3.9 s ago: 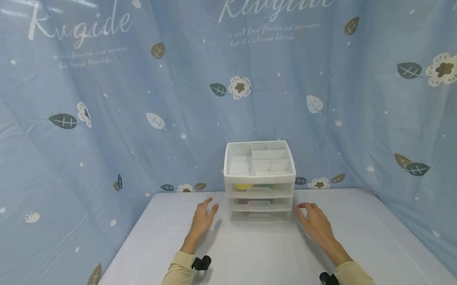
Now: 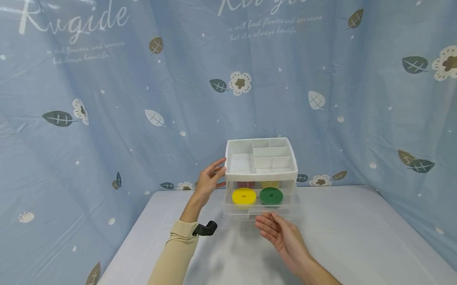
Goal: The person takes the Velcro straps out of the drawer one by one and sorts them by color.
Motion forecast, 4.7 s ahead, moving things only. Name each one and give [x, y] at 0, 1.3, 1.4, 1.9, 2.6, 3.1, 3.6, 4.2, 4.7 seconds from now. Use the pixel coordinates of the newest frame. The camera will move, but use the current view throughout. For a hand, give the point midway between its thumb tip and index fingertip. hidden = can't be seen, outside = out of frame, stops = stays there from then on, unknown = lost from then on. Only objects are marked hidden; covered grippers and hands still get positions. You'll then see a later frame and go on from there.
right hand: [267, 215] [253, 201] [254, 200] [260, 199] [259, 201] [259, 201] [260, 202] [261, 200] [265, 197]

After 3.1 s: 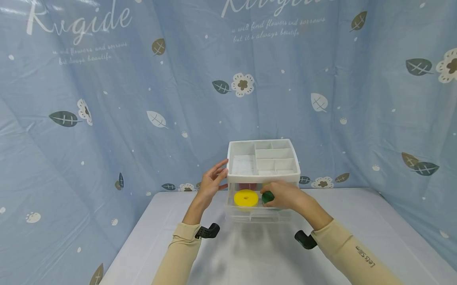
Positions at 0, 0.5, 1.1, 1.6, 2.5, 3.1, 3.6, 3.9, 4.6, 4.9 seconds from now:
green Velcro roll: [272, 198] [272, 197] [275, 196] [279, 195] [307, 192] [322, 201] [324, 213] [323, 214] [314, 206] [313, 207]
right hand: [261, 203] [262, 204] [264, 202] [267, 198] [295, 193] [311, 201] [314, 213] [314, 214] [310, 207] [308, 207]

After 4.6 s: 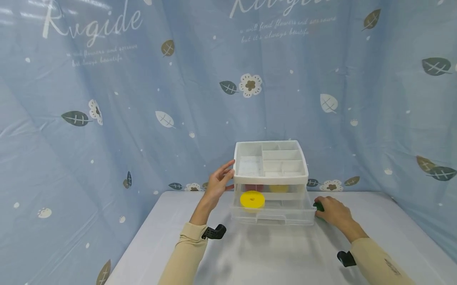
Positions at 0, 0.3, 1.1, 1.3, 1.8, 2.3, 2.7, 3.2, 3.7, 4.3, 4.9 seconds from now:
right hand: [318, 210] [317, 211] [316, 211] [317, 212] [317, 213] [319, 216] [321, 214] [319, 212] [316, 205] [305, 197] [277, 198]

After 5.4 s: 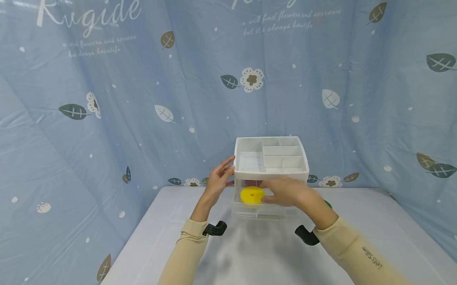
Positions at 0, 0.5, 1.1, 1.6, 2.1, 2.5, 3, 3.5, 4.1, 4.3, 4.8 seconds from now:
yellow Velcro roll: [252, 195] [251, 195] [249, 195] [250, 195] [250, 195] [250, 196] [250, 196] [252, 195] [255, 194] [257, 193] [267, 192]
right hand: [259, 197] [247, 198] [240, 200] [241, 200] [241, 200] [241, 199] [241, 200] [242, 199] [245, 196] [246, 196] [256, 194]

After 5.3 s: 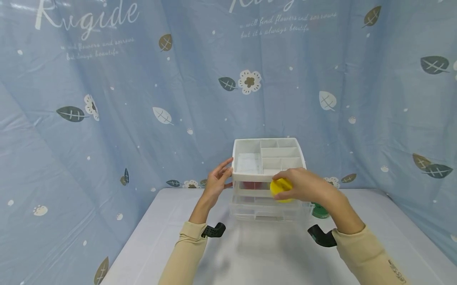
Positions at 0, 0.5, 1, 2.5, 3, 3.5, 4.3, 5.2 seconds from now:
yellow Velcro roll: [283, 190] [309, 191] [326, 196] [324, 228] stops
right hand: [273, 191] [299, 191] [316, 197] [318, 227] [317, 226] [317, 225] [306, 236] [277, 241]

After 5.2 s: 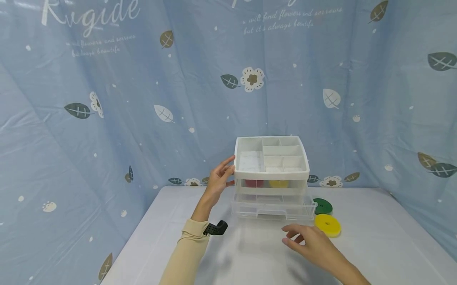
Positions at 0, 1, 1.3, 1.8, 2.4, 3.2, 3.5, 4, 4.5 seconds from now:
clear plastic drawer: [273, 203] [273, 203] [273, 204] [273, 204] [273, 197] [273, 187] stops
right hand: [280, 240] [274, 218] [275, 215] [276, 214] [273, 200] [274, 188] [274, 188] [274, 188] [272, 201]

